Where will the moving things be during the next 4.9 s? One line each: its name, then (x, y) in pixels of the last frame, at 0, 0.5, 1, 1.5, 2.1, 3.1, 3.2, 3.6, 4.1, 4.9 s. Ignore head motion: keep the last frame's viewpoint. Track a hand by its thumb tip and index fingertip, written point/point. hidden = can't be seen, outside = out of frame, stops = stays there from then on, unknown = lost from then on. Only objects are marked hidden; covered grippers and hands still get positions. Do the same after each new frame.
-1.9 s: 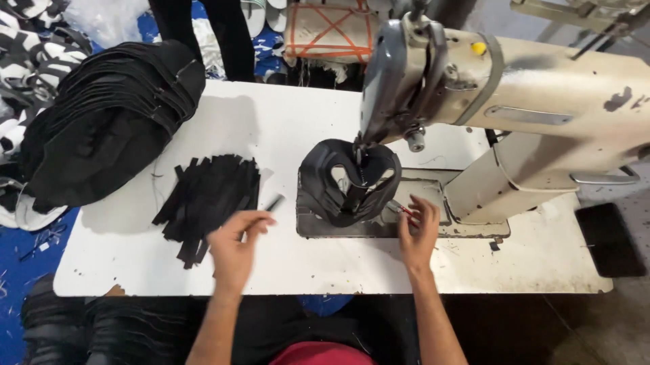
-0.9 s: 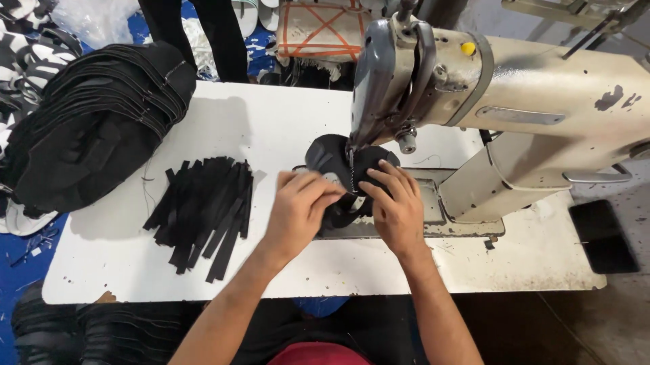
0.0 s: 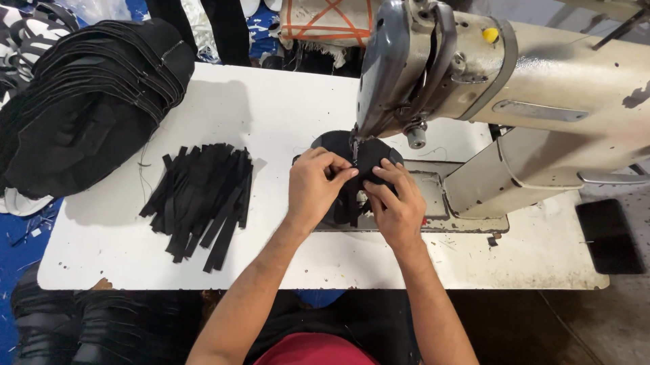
black shoe upper: (353, 172) (353, 172) (350, 171) (349, 169) (349, 167) (345, 198) (351, 180) (347, 175) (346, 176) (361, 181)
black fabric strip: (353, 200) (354, 196) (353, 179) (355, 187) (353, 187) (392, 174) (390, 169) (383, 147) (383, 146) (349, 136)
red thread snips: hidden (415, 219) (415, 219) (415, 219) (415, 219) (418, 196) (433, 199) (442, 208) stops
left hand: (355, 172)/(345, 167) (356, 168)/(334, 157) (344, 188)/(349, 176) (345, 171)/(352, 165) (341, 173)/(350, 166) (338, 153)/(317, 151) (339, 164)/(315, 172) (334, 161)/(314, 170) (305, 179)/(296, 154) (342, 207)/(354, 177)
right hand: (366, 189)/(367, 184) (366, 185)/(368, 177) (364, 181)/(367, 169) (372, 175)/(372, 153) (542, 199)/(590, 173) (399, 214)/(410, 190) (431, 205)/(444, 182) (541, 199)/(570, 180) (534, 200)/(573, 175) (391, 212)/(370, 179)

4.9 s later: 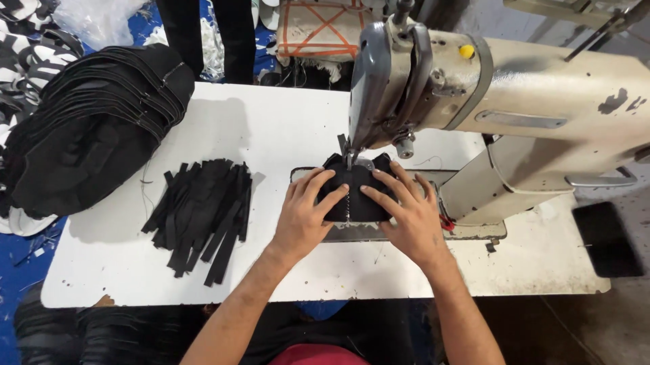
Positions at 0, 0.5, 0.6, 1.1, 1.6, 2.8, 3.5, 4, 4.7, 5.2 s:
black shoe upper: (355, 191) (356, 166) (356, 160) (346, 138) (344, 139) (344, 139) (344, 139) (345, 116) (344, 103) (323, 88)
black shoe upper: hidden hidden hidden (83, 149) (99, 163) (363, 276) (350, 205) (349, 195) stops
black fabric strip: (343, 147) (345, 122) (344, 116) (332, 97) (344, 90) (344, 90) (344, 90) (344, 79) hidden hidden
left hand: (338, 216)/(348, 186) (340, 186)/(342, 164) (343, 177)/(340, 161) (332, 173)/(324, 151) (91, 207)/(34, 212) (370, 304)/(354, 281) (338, 173)/(332, 164) (335, 138)/(324, 115) (353, 124)/(336, 100) (287, 81)/(273, 72)
right hand: (385, 221)/(363, 188) (391, 185)/(368, 155) (393, 175)/(367, 147) (374, 235)/(382, 214) (372, 236)/(368, 226) (402, 279)/(406, 231) (376, 175)/(377, 172) (412, 192)/(416, 186) (408, 147)/(401, 137) (392, 152)/(403, 145)

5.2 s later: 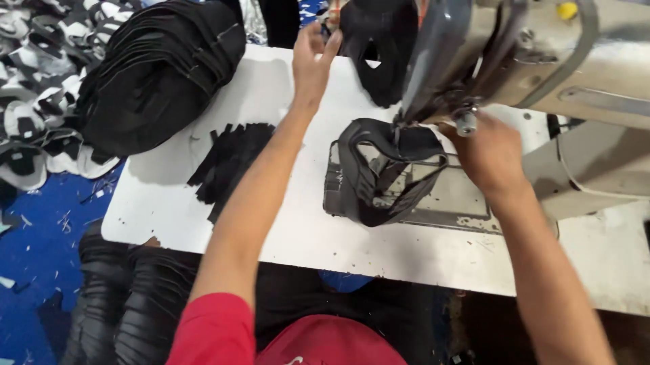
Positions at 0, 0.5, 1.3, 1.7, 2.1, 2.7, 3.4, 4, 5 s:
black shoe upper: (388, 170) (388, 170) (388, 170) (393, 176) (392, 171) (391, 180) stops
black fabric strip: hidden (280, 171) (371, 197) (360, 194) (380, 182) (383, 188) (388, 189) (390, 188) (393, 187)
red thread snips: hidden (453, 197) (483, 209) stops
left hand: (339, 39)/(325, 29) (287, 137)/(280, 135) (370, 199)/(364, 194) (354, 200)/(355, 202) (373, 179)/(369, 178) (389, 171)/(385, 164) (396, 157)/(379, 156) (400, 158)/(375, 152) (385, 169)/(395, 160)
right hand: (445, 128)/(458, 121) (449, 199)/(457, 192) (414, 189)/(467, 161) (451, 191)/(450, 170) (439, 183)/(423, 167) (412, 185)/(412, 175) (409, 176)/(410, 173) (412, 172)/(411, 163) (411, 164)/(413, 149)

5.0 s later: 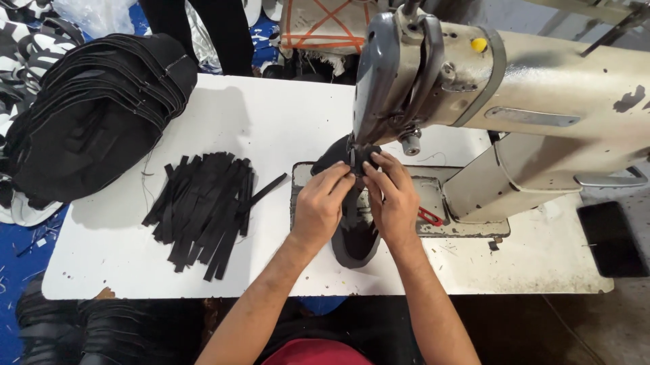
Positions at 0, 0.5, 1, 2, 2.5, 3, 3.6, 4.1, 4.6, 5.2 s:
black shoe upper: (352, 198) (356, 202) (360, 199) (344, 179) (343, 183) (344, 184) (362, 187) stops
black fabric strip: (352, 201) (353, 194) (356, 189) (377, 147) (378, 151) (378, 152) (362, 152) (357, 155) stops
left hand: (342, 185)/(351, 175) (340, 178)/(349, 171) (330, 168)/(348, 161) (312, 176)/(304, 182) (300, 183)/(295, 158) (302, 177)/(307, 153) (340, 210)/(341, 209) (310, 234)/(305, 219) (314, 235)/(312, 224) (314, 237)/(314, 232)
right hand: (367, 177)/(366, 163) (546, 192)/(570, 172) (521, 210)/(526, 194) (516, 202)/(514, 203) (529, 201)/(524, 199) (529, 197)/(527, 194) (535, 195)/(534, 186) (539, 201)/(532, 197) (538, 207)/(533, 198) (538, 208)/(533, 197)

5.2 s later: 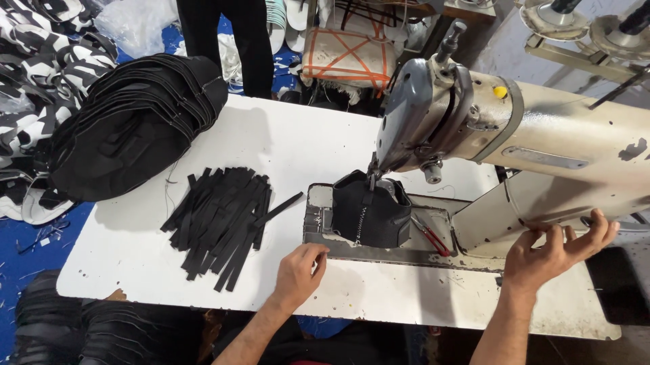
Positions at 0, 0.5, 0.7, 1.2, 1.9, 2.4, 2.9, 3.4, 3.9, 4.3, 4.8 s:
black shoe upper: (371, 210) (371, 210) (371, 210) (371, 210) (371, 210) (371, 210) (368, 210) (367, 206) (373, 186) (374, 167) (359, 157)
black fabric strip: (372, 180) (372, 180) (372, 180) (372, 180) (372, 180) (372, 180) (369, 182) (367, 158) (368, 142) (363, 126) (356, 114)
left hand: (324, 256)/(324, 251) (324, 256)/(325, 251) (324, 256)/(325, 251) (324, 255)/(325, 249) (325, 256)/(325, 250) (324, 255)/(325, 249) (350, 227)/(358, 192) (348, 231)/(364, 198) (355, 208)/(362, 184) (358, 198)/(360, 172) (116, 190)/(48, 192)
right hand: (539, 243)/(534, 232) (538, 242)/(533, 233) (540, 243)/(534, 231) (536, 239)/(531, 228) (560, 233)/(554, 230) (540, 226)/(539, 227) (371, 254)/(375, 218) (395, 237)/(377, 207) (408, 208)/(384, 180) (413, 230)/(417, 206) (377, 254)/(375, 241)

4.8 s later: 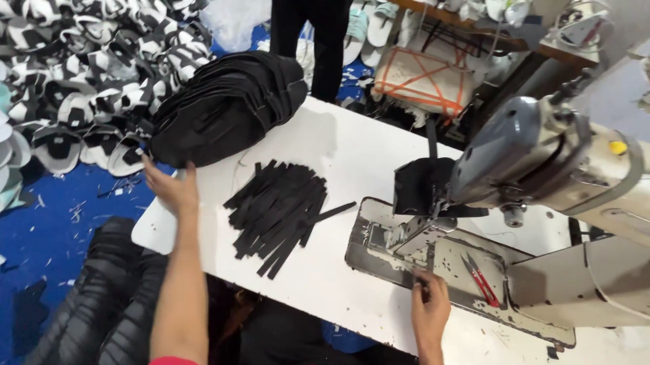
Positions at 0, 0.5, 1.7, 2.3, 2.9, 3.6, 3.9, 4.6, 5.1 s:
black shoe upper: (427, 188) (427, 188) (427, 188) (427, 188) (434, 161) (438, 151) (429, 141) (407, 131) (407, 131)
black shoe upper: (206, 132) (204, 160) (412, 294) (421, 248) (422, 232) stops
black fabric strip: (335, 211) (335, 211) (335, 211) hidden hidden hidden hidden (362, 209) (385, 242)
red thread snips: hidden hidden hidden hidden (485, 270) (474, 201) (474, 204) hidden hidden
left hand: (192, 164)/(141, 154) (163, 188)/(152, 187) (407, 290)/(411, 258) (417, 215)/(412, 206) (420, 178)/(406, 140) (438, 172)/(432, 146) (431, 142)/(425, 116) (366, 215)/(368, 207) (386, 247)/(390, 247)
right hand: (418, 285)/(418, 271) (419, 284)/(414, 276) (434, 293)/(446, 282) (451, 228)/(449, 231) (480, 273)/(497, 264) (476, 196)/(478, 179) (470, 198)/(463, 184) (465, 267)/(500, 250) (474, 275)/(462, 247)

